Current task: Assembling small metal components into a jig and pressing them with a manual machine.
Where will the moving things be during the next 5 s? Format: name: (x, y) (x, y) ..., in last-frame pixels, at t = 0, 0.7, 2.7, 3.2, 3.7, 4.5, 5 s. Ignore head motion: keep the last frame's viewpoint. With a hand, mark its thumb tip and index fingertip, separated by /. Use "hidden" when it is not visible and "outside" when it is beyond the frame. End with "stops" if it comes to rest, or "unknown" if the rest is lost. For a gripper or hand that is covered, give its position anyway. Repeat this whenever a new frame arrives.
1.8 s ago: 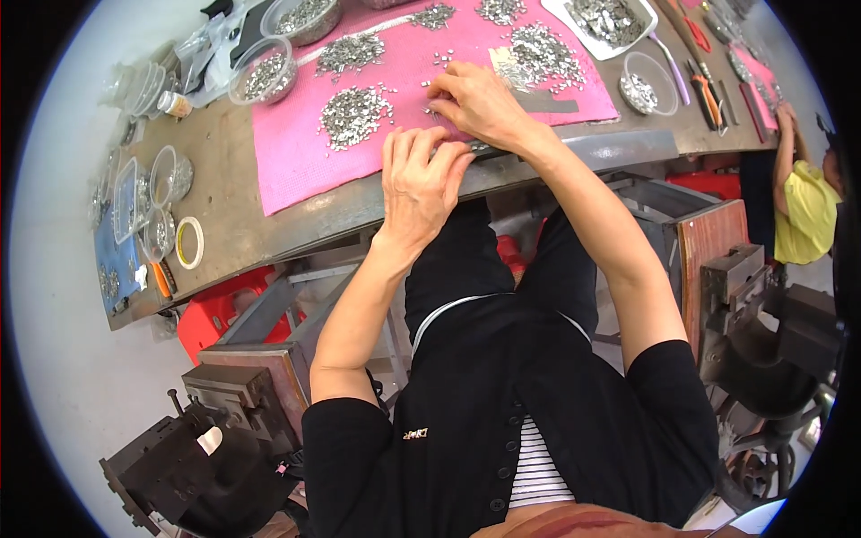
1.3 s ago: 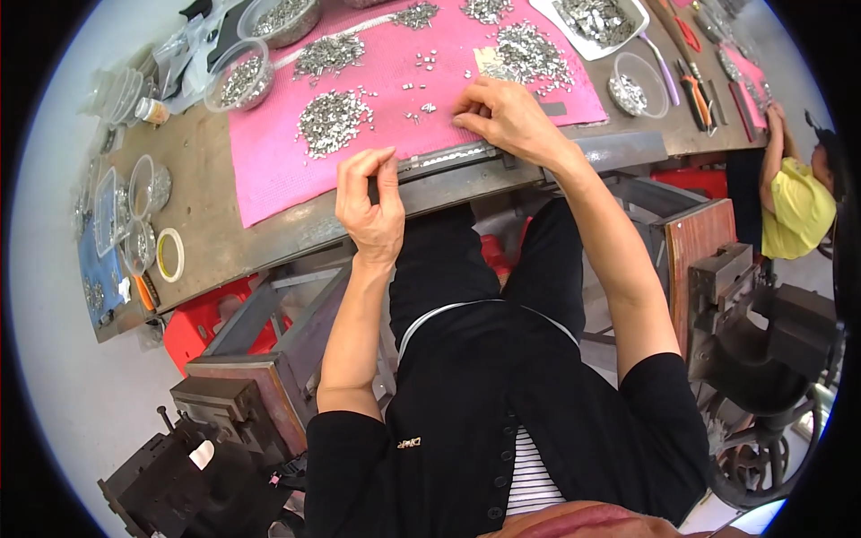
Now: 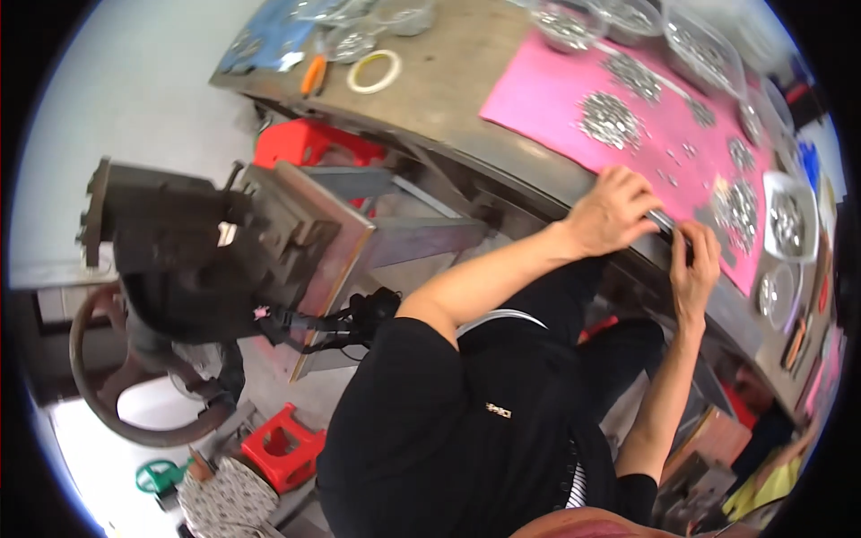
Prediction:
long dark metal jig: (662, 222) (651, 218) (693, 490) (690, 488) (688, 488) (714, 440) (698, 474)
left hand: (652, 232)/(659, 205) (610, 201)/(617, 172) (672, 498)/(709, 490) (672, 497)/(709, 489) (669, 499)/(703, 492) (736, 455)/(747, 464) (707, 468)/(715, 473)
right hand: (679, 233)/(682, 227) (676, 263)/(696, 227) unknown

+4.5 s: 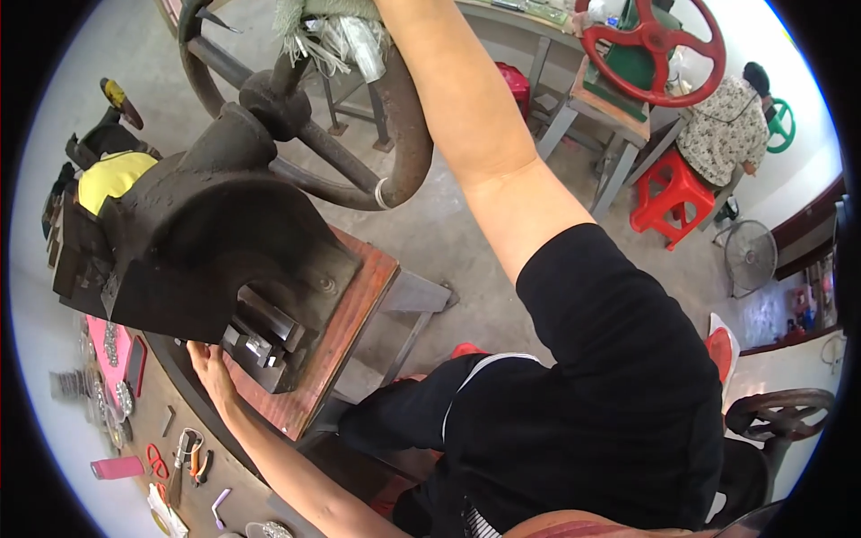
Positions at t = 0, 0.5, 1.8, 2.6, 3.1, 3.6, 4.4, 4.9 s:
long dark metal jig: (253, 347) (267, 341) outside outside outside outside stops
dark iron press handwheel: (299, 97) (288, 119) (323, 465) stops
left hand: (215, 336)/(190, 316) (264, 360)/(247, 354) outside outside outside outside stops

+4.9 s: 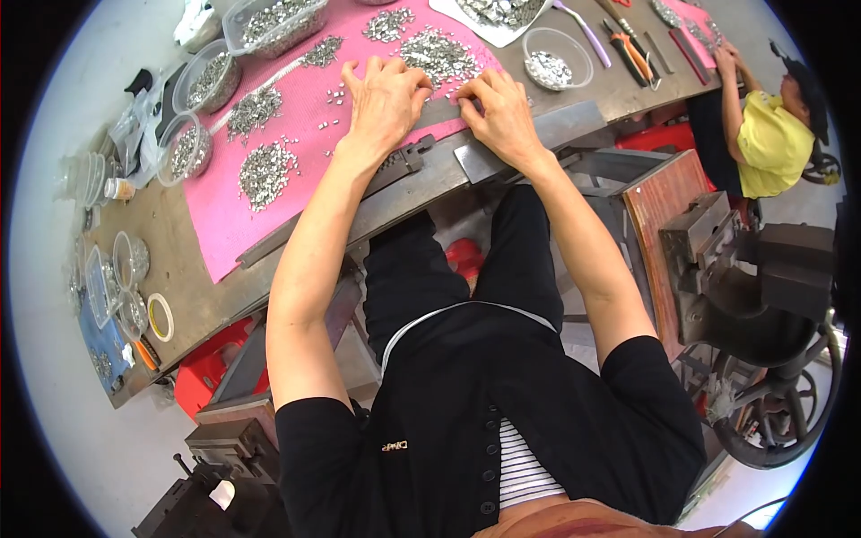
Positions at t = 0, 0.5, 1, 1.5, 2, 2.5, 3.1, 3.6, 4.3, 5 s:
left hand: (424, 90)/(422, 85) (413, 87)/(409, 83) (375, 132)/(373, 126) (371, 144)/(367, 139) (378, 172)/(379, 165) (403, 160)/(416, 147) (398, 149)/(407, 143) (347, 141)/(349, 134) (363, 154)/(361, 149) (388, 169)/(382, 162)
right hand: (461, 103)/(463, 97) (465, 101)/(466, 94) (405, 158)/(398, 151) (454, 94)/(453, 89) (453, 90)/(454, 85) (457, 111)/(457, 106) (456, 112)/(458, 106) (403, 156)/(401, 148) stops

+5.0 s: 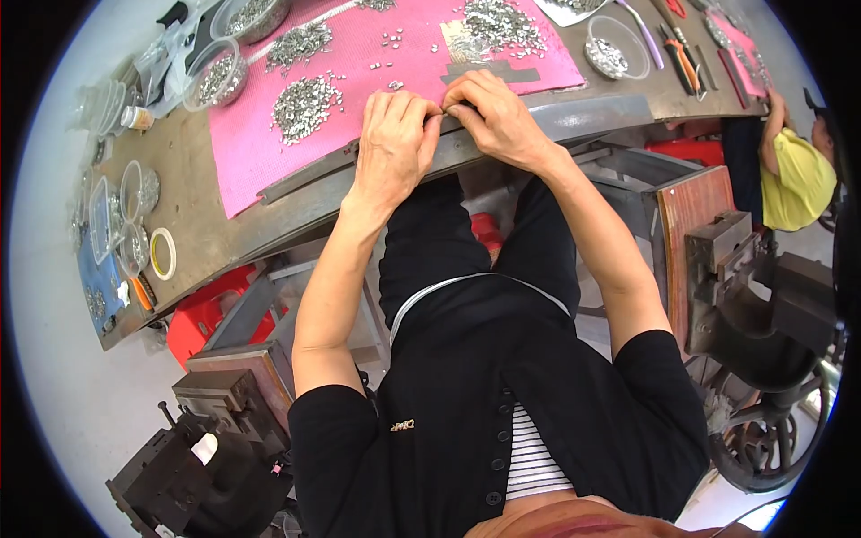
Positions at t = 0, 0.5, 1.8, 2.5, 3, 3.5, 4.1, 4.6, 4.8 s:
long dark metal jig: (441, 126) (440, 123) (436, 121) (442, 120) (442, 120) (442, 120) (442, 120) (427, 126) (403, 135)
left hand: (436, 122)/(432, 113) (429, 123)/(427, 114) (432, 118)/(425, 102) (416, 120)/(419, 109) (409, 115)/(412, 103) (419, 119)/(421, 107) (419, 120)/(422, 106) (399, 122)/(399, 107) (330, 122)/(321, 105)
right hand: (454, 109)/(454, 103) (458, 109)/(457, 102) (594, 30)/(593, 21) (522, 73)/(519, 63) (516, 68)/(518, 62) (518, 69)/(521, 64) (468, 108)/(469, 98) (465, 123)/(467, 113) (470, 142)/(457, 112)

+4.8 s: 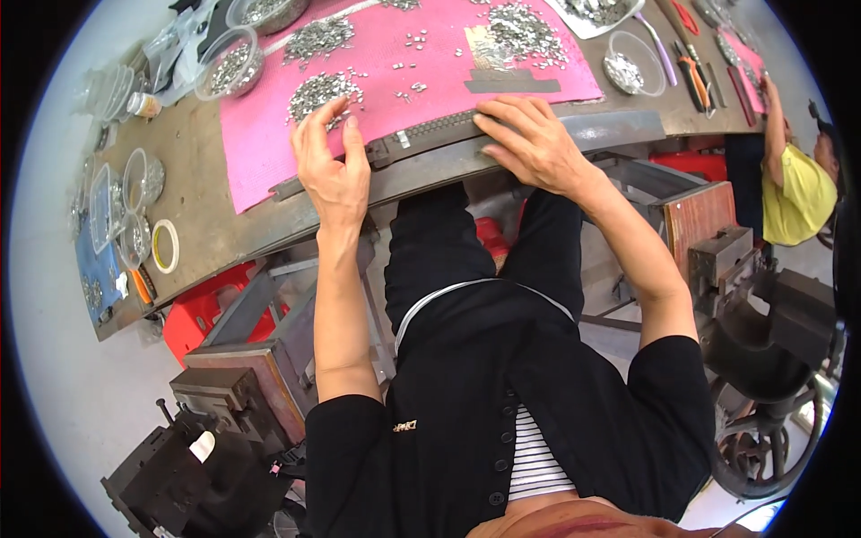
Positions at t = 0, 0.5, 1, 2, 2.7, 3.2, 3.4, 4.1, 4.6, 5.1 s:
long dark metal jig: (424, 137) (412, 142) (412, 142) (412, 142) (423, 143) (401, 145) (401, 145) (401, 145) (401, 145) (428, 141)
left hand: (352, 119)/(344, 101) (364, 116)/(361, 103) (360, 134)/(357, 116) (364, 116)/(361, 107) (416, 137)/(410, 129) (360, 113)/(356, 109) (368, 106)/(362, 101) (365, 106)/(362, 96) (389, 117)/(385, 113) (417, 133)/(415, 126)
right hand: (490, 149)/(480, 119) (399, 88)/(378, 78) (410, 101)/(395, 93) (390, 89)/(384, 85) (435, 129)/(433, 118) (428, 124)/(426, 120) (393, 104)/(389, 98) (386, 99)/(384, 91) (415, 92)/(415, 83) (449, 134)/(446, 125)

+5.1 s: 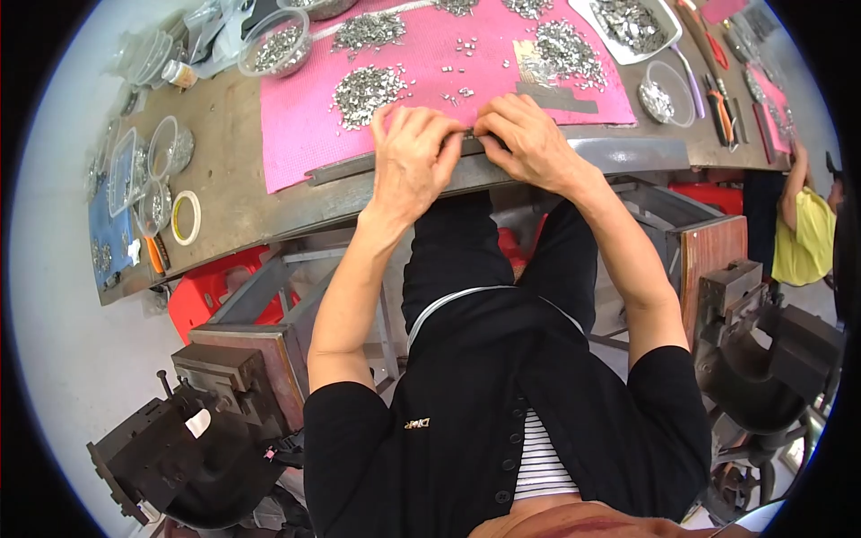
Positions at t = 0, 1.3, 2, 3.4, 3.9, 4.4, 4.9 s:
long dark metal jig: (468, 144) (448, 142) (448, 142) (466, 142) (468, 151) (477, 138) (477, 139)
left hand: (457, 136)/(456, 128) (394, 111)/(389, 108) (390, 117)/(387, 109) (423, 157)/(400, 138) (427, 171)/(406, 161) (420, 154)/(399, 141) (427, 142)/(411, 127)
right hand: (487, 140)/(486, 130) (489, 130)/(493, 122) (408, 99)/(401, 96) (529, 147)/(533, 121) (530, 157)/(537, 132) (562, 143)/(560, 127) (639, 113)/(627, 86)

